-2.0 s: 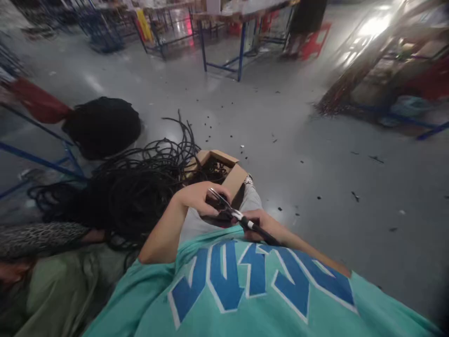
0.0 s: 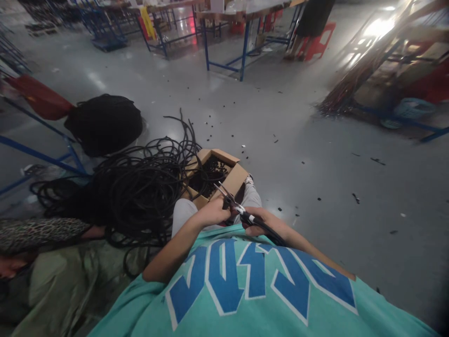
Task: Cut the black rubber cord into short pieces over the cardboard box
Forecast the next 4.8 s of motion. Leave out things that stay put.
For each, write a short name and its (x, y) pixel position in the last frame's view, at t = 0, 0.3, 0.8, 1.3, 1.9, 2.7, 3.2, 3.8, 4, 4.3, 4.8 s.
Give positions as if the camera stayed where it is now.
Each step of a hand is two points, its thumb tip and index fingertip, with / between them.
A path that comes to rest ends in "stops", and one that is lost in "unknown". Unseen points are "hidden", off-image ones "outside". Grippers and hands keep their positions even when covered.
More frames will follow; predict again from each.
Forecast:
black-handled scissors: (241, 211) (240, 208) (253, 204) (258, 202) (251, 197) (245, 204) (243, 204) (240, 204) (238, 207) (239, 209) (253, 197)
black rubber cord: (226, 203) (225, 199) (201, 158) (200, 153) (214, 181) (224, 189) (227, 190) (223, 193) (220, 199) (220, 200) (200, 169)
left hand: (230, 213)/(232, 209) (225, 207)/(230, 202) (210, 160)/(209, 154) (210, 145)/(205, 138) (220, 185)/(219, 177) (223, 191)/(227, 185) (227, 194)/(230, 190) (230, 199)/(228, 185) (223, 212)/(234, 186) (225, 213)/(232, 195) (210, 170)/(211, 163)
right hand: (244, 232)/(233, 219) (243, 230)/(235, 220) (251, 224)/(244, 212) (255, 216)/(249, 207) (249, 211)/(242, 202) (245, 223)/(239, 201) (240, 222)/(234, 201) (242, 224)/(232, 213) (243, 229)/(234, 220) (243, 231)/(235, 224) (252, 217)/(245, 207)

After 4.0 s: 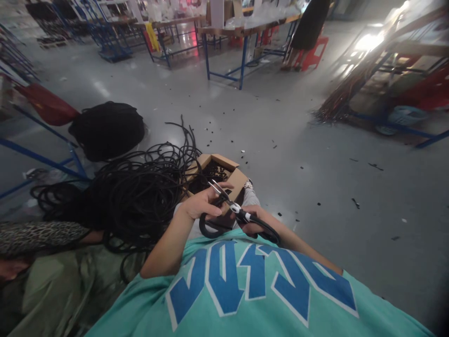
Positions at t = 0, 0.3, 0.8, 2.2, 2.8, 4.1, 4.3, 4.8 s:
black-handled scissors: (237, 209) (238, 211) (251, 200) (243, 207) (243, 207) (238, 213) (238, 212) (240, 209)
black rubber cord: (220, 201) (219, 202) (200, 172) (216, 188) (225, 193) (220, 198) (219, 198) (225, 197)
left hand: (222, 213)/(233, 189) (224, 214)/(232, 198) (210, 174)/(211, 166) (217, 188)/(220, 189) (228, 197)/(228, 195) (226, 211)/(231, 194) (223, 210)/(230, 193) (231, 209)/(234, 197)
right hand: (241, 230)/(233, 222) (242, 233)/(234, 226) (251, 219)/(244, 210) (248, 228)/(235, 204) (247, 226)/(233, 201) (242, 235)/(234, 226) (240, 235)/(234, 227) (241, 232)/(234, 219)

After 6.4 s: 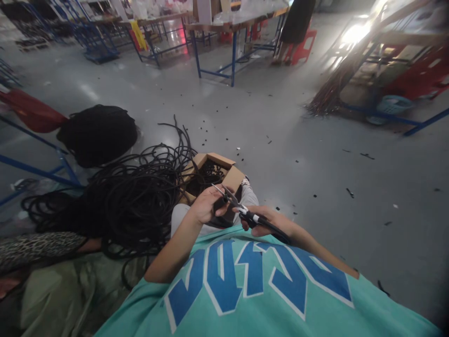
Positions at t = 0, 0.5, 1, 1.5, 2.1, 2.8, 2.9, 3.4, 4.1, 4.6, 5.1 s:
black-handled scissors: (244, 211) (242, 205) (242, 207) (245, 210) (248, 206) (258, 201) (256, 200) (251, 208) (241, 205) (240, 206) (235, 209)
black rubber cord: (220, 202) (227, 202) (225, 200) (218, 194) (209, 186) (202, 172) (206, 179) (216, 189) (224, 191) (225, 193) (221, 199)
left hand: (226, 192)/(231, 192) (234, 188)/(236, 192) (234, 189)/(232, 191) (225, 180)/(226, 184) (214, 176)/(214, 175) (201, 161)/(203, 164) (205, 168)/(206, 168) (219, 192)/(217, 185) (224, 193)/(219, 191) (224, 195)/(219, 194) (225, 212)/(229, 180)
right hand: (252, 235)/(233, 218) (248, 225)/(236, 217) (248, 234)/(233, 214) (252, 236)/(235, 216) (250, 231)/(240, 216) (257, 221)/(248, 206) (255, 217)/(246, 205) (246, 224)/(240, 199) (241, 224)/(231, 200) (240, 225)/(228, 206) (240, 231)/(228, 221)

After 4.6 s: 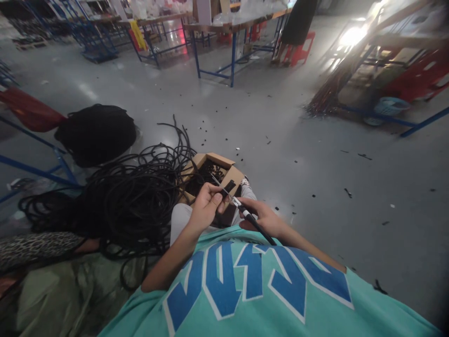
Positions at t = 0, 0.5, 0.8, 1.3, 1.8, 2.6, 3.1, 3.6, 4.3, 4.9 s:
left hand: (224, 194)/(218, 194) (225, 211)/(228, 180) (225, 213)/(230, 193) (228, 199)/(221, 184) (225, 192)/(223, 192) (224, 191)/(219, 192) (225, 193)/(219, 195) stops
right hand: (240, 224)/(228, 205) (240, 230)/(227, 220) (240, 233)/(229, 225) (241, 226)/(228, 211) (242, 222)/(230, 198) (240, 221)/(227, 198) (244, 221)/(231, 200) (245, 220)/(233, 197) (246, 221)/(234, 200) (247, 221)/(236, 207)

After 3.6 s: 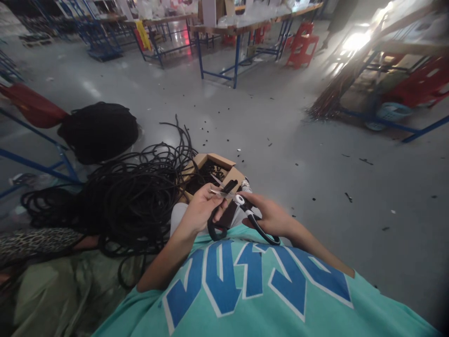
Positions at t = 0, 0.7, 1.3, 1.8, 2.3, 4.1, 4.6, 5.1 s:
black-handled scissors: (241, 202) (242, 203) (242, 204) (238, 206) (237, 208) (253, 205) (252, 198) (243, 201)
black rubber cord: (226, 191) (226, 193) (225, 193) (219, 197) (216, 199) hidden (209, 179) (217, 184)
left hand: (228, 195)/(221, 196) (227, 195)/(221, 195) (227, 195)/(221, 196) (224, 207)/(227, 178) (222, 208)/(227, 193) unknown
right hand: (245, 221)/(234, 198) (247, 222)/(235, 200) (247, 222)/(237, 207) (246, 228)/(234, 220) (243, 229)/(234, 221) (255, 225)/(247, 214) (251, 217)/(245, 205) (245, 220)/(237, 196)

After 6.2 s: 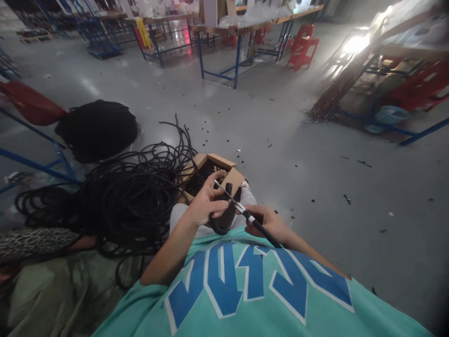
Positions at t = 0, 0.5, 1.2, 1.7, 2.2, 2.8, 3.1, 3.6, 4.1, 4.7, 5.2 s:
black-handled scissors: (241, 209) (239, 213) (254, 206) (249, 201) (240, 206) (240, 205) (240, 206) (235, 210) (233, 211) (244, 205) (251, 206)
black rubber cord: (224, 197) (217, 201) (209, 167) (217, 185) (224, 191) (226, 194) (226, 194) (221, 200) (217, 200) (216, 188) (214, 170)
left hand: (231, 204)/(227, 180) (224, 211)/(227, 194) (212, 164)/(212, 157) (220, 189)/(218, 184) (227, 196)/(220, 193) (228, 199)/(225, 196) (229, 199)/(223, 197) (227, 212)/(231, 187) (226, 212)/(225, 193) (225, 191)/(224, 190) (219, 173)/(215, 163)
right hand: (246, 229)/(233, 219) (245, 236)/(235, 229) (253, 226)/(246, 214) (249, 220)/(240, 204) (239, 226)/(232, 202) (240, 226)/(230, 203) (237, 226)/(229, 203) (236, 232)/(224, 215) (234, 233)/(227, 225) (240, 225)/(235, 210) (246, 222)/(243, 209)

